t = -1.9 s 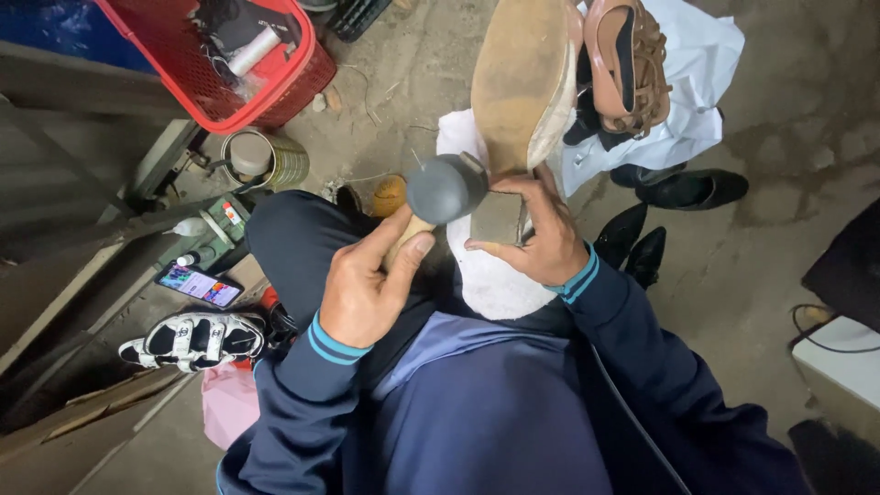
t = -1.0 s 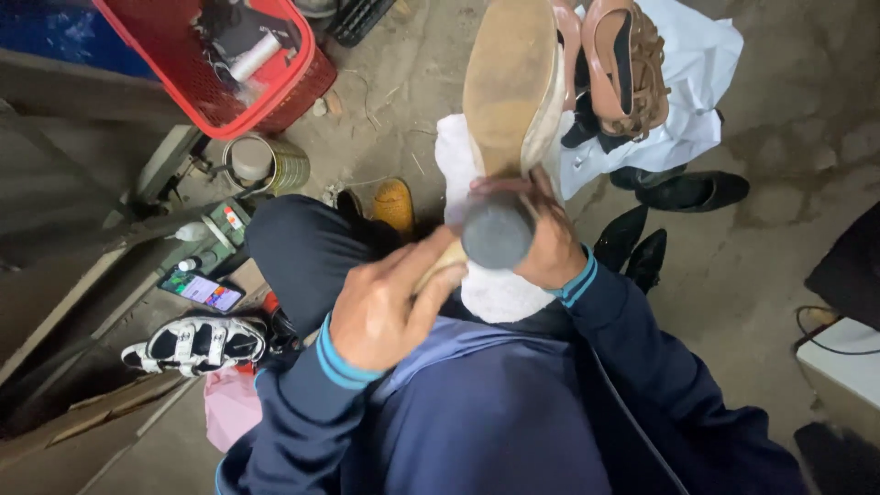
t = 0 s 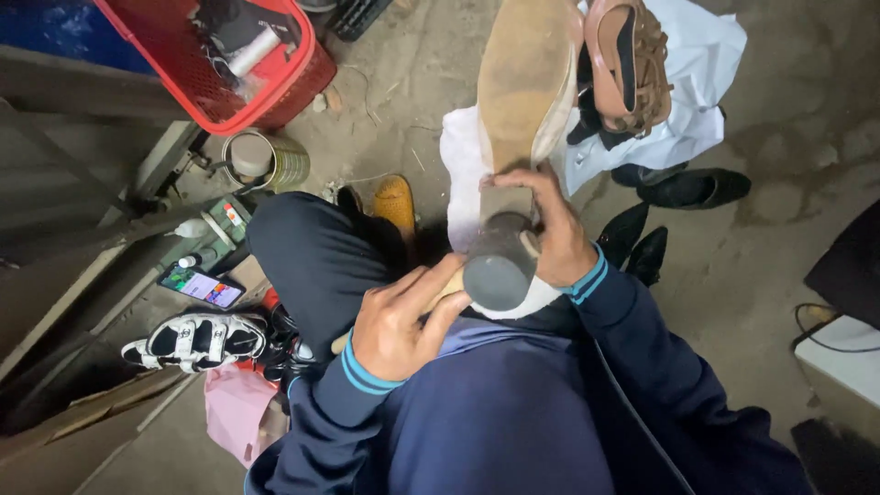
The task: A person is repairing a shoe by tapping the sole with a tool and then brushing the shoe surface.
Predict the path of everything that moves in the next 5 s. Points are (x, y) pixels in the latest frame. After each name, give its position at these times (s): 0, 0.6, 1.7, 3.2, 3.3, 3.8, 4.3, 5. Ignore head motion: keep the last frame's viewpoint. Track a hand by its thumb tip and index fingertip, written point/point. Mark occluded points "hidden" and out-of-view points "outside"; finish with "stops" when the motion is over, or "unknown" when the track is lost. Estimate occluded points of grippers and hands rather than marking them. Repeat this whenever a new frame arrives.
rubber mallet with wooden handle: (476, 275) (442, 274) (453, 239) (319, 235) (323, 244) (320, 248) (320, 248) hidden
cream block-heeled mule sandal: (520, 131) (529, 122) (531, 115) (581, 122) (582, 122) (590, 104) (598, 117) (539, 125)
yellow wooden shoe brush: hidden hidden hidden (357, 210) (357, 210) (357, 210) (353, 214) (303, 226)
left hand: (465, 295)/(465, 260) (428, 297)/(436, 278) (439, 267)/(442, 231) (328, 263)/(320, 237) (373, 254)/(340, 232) (371, 250)/(365, 244) (369, 211)/(362, 206) (337, 247)/(331, 242)
right hand: (510, 235)/(499, 174) (488, 229)/(509, 179) (493, 212)/(501, 172) (526, 199)/(581, 149) (528, 199)/(584, 148) (523, 200)/(580, 144) (515, 209)/(585, 159) (497, 223)/(553, 152)

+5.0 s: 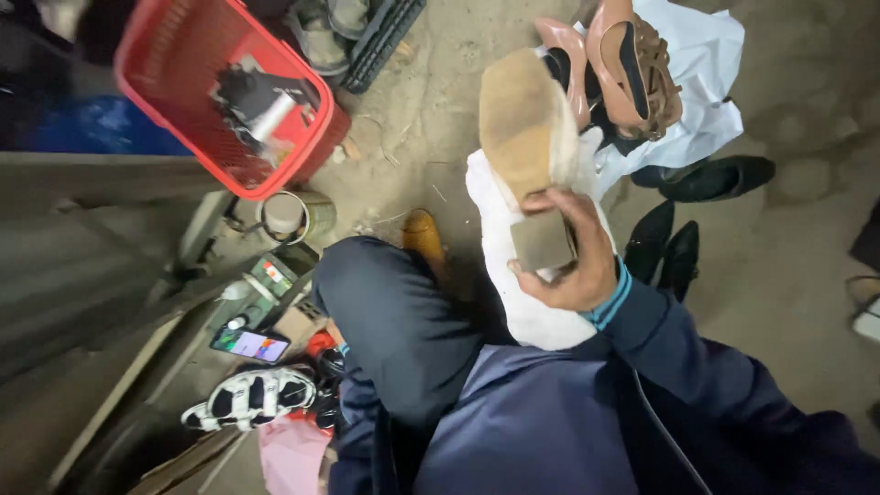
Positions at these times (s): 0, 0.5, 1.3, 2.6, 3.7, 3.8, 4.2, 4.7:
cream block-heeled mule sandal: (535, 165) (582, 245) (495, 253) (494, 224) (509, 209) (506, 207) (513, 207) (516, 206)
yellow wooden shoe brush: (292, 287) (233, 327) (407, 243) (427, 194) (477, 201) (433, 172) (490, 204) (517, 218)
left hand: (325, 298)/(317, 294) (279, 351)/(241, 351) (416, 266)/(382, 239) (429, 226)/(404, 192) (473, 230)/(458, 188) (436, 200)/(412, 168) (483, 235)/(474, 198) (503, 250)/(498, 211)
right hand: (510, 259)/(554, 188) (604, 297)/(608, 215) (545, 230)/(523, 198) (549, 208)/(527, 199) (574, 200)/(531, 199) (580, 201)/(537, 204) (580, 198)/(536, 197) (574, 199)/(534, 197)

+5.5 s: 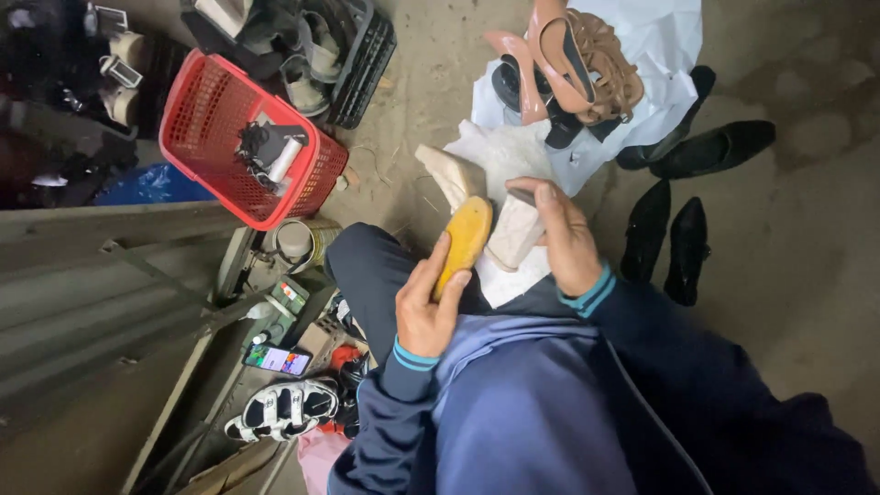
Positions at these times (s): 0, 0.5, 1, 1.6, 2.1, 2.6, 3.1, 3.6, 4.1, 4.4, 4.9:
cream block-heeled mule sandal: (481, 201) (511, 153) (517, 156) (532, 199) (504, 185) (471, 177) (513, 219) (514, 217) (508, 206) (480, 151) (547, 178)
yellow wooden shoe brush: (463, 243) (469, 224) (466, 230) (469, 207) (458, 204) (444, 183) (460, 185) (465, 183) (464, 250) (434, 202) (455, 220)
left hand: (463, 272)/(444, 233) (471, 253)/(452, 219) (465, 262)/(449, 224) (472, 240)/(449, 203) (461, 241)/(441, 212) (445, 210)/(430, 190) (471, 216)/(441, 180) (476, 215)/(448, 178) (465, 279)/(453, 242) (448, 235)/(417, 193) (457, 251)/(438, 219)
right hand: (548, 184)/(513, 180) (523, 200)/(523, 181) (500, 241)/(516, 189) (499, 232)/(514, 171) (492, 210)/(497, 151) (457, 205)/(461, 128) (475, 147)/(493, 123) (490, 136)/(502, 116) (496, 133)/(512, 114) (530, 113)/(541, 71) (649, 162)/(622, 152)

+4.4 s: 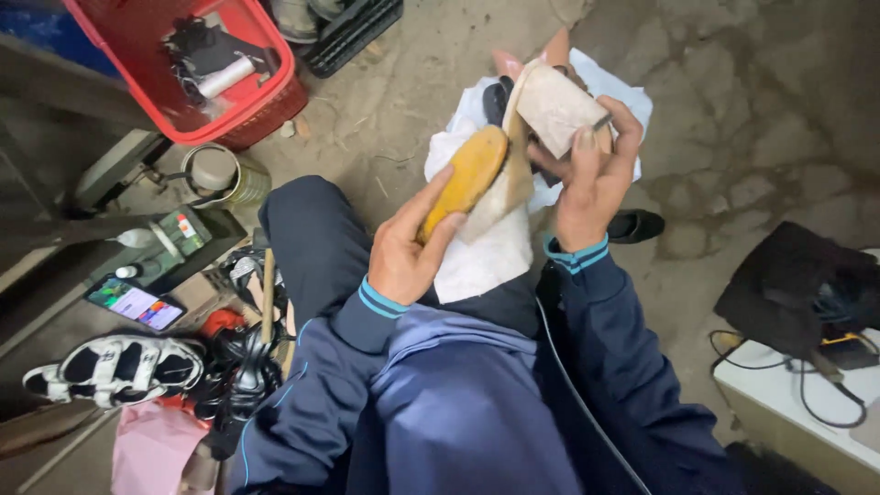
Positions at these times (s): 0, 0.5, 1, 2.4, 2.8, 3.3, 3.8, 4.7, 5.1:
cream block-heeled mule sandal: (523, 148) (552, 197) (555, 219) (530, 239) (529, 246) (496, 181) (493, 185) stops
yellow wooden shoe brush: (465, 179) (460, 207) (468, 225) (507, 225) (514, 222) (514, 216) (477, 209) (472, 170) (449, 165)
left hand: (464, 216)/(452, 164) (452, 237)/(444, 200) (465, 259)/(458, 228) (509, 254)/(505, 224) (508, 246)/(506, 224) (503, 252)/(507, 216) (464, 243)/(467, 207) (466, 203)/(464, 163) (441, 191)/(434, 160)
right hand: (591, 130)/(603, 99) (647, 211)/(622, 197) (606, 250)/(587, 237) (548, 287)/(565, 232) (549, 294)/(564, 238) (505, 237)/(532, 202) (497, 250)/(526, 202) stops

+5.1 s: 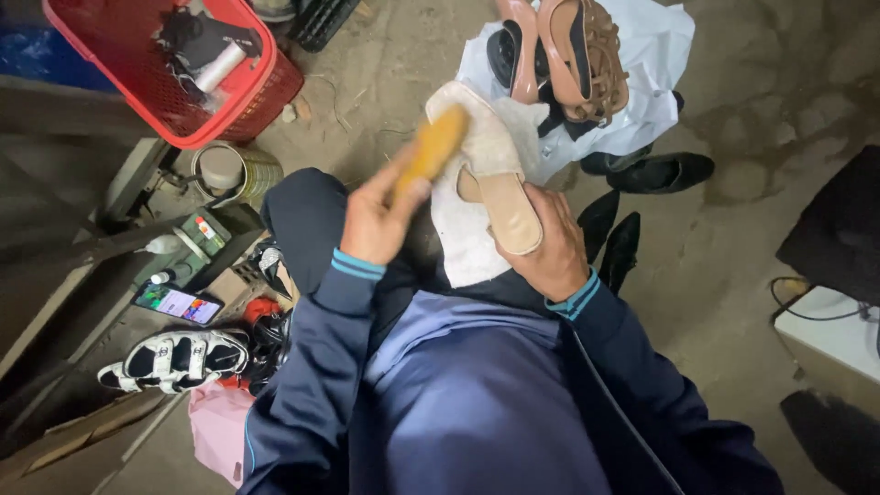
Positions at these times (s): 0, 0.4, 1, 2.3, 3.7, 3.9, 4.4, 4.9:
cream block-heeled mule sandal: (487, 168) (481, 163) (473, 176) (486, 178) (558, 183) (524, 192) (486, 201) (510, 188)
yellow wooden shoe brush: (432, 150) (449, 217) (435, 214) (462, 114) (448, 250) (454, 256) (447, 234) (457, 229)
left hand: (426, 181)/(415, 146) (420, 250)/(429, 212) (420, 252)/(414, 216) (442, 168)/(430, 109) (434, 288)/(436, 237) (444, 284)/(449, 242) (447, 252)/(447, 217) (462, 241)/(461, 201)
right hand: (495, 233)/(522, 183) (477, 244)/(530, 169) (482, 251)/(490, 198) (490, 245)/(499, 184) (609, 154)/(595, 106) (550, 181)/(566, 104) (521, 193)/(529, 121) (552, 170)/(563, 102)

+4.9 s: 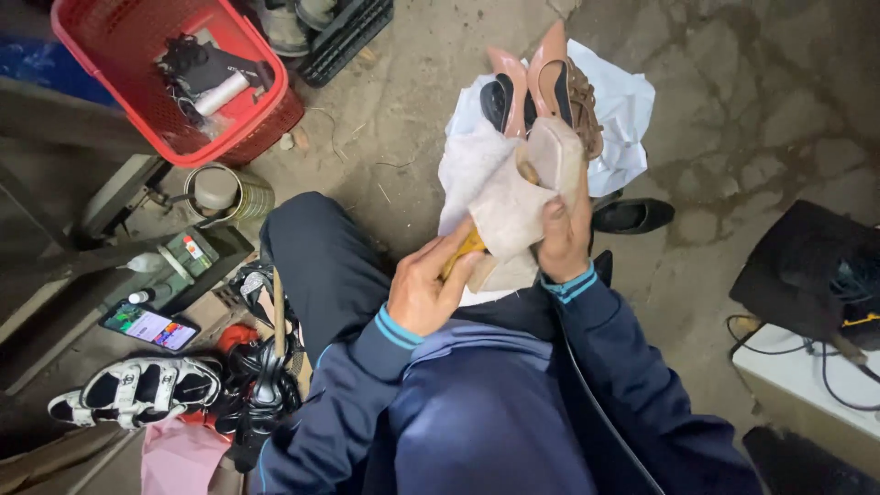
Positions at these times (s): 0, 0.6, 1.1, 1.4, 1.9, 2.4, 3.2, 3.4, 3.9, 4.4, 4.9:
cream block-heeled mule sandal: (520, 209) (521, 221) (565, 198) (568, 193) (533, 224) (544, 215) (549, 202) (557, 200) (518, 232) (509, 232) (532, 201)
yellow wooden shoe brush: (470, 245) (479, 246) (504, 256) (506, 257) (489, 247) (493, 249) (490, 255) (503, 266) (475, 264) (470, 265) (492, 262)
left hand: (474, 256)/(475, 219) (477, 263)/(483, 228) (471, 287)/(485, 253) (475, 291)/(487, 257) (490, 260)/(489, 227) (485, 265)/(495, 229) (477, 283)/(479, 243) (483, 300)/(486, 260) (475, 278)/(477, 238) (466, 281)/(468, 244) (472, 298)/(473, 259)
right hand: (560, 193)/(567, 136) (563, 201)/(555, 152) (590, 182)/(611, 130) (617, 186)/(616, 137) (582, 212)/(554, 154) (590, 199)/(575, 145) (595, 192)/(583, 144) (612, 184)/(593, 138) (567, 205)/(527, 155) (554, 203)/(526, 157) (579, 176)/(559, 143)

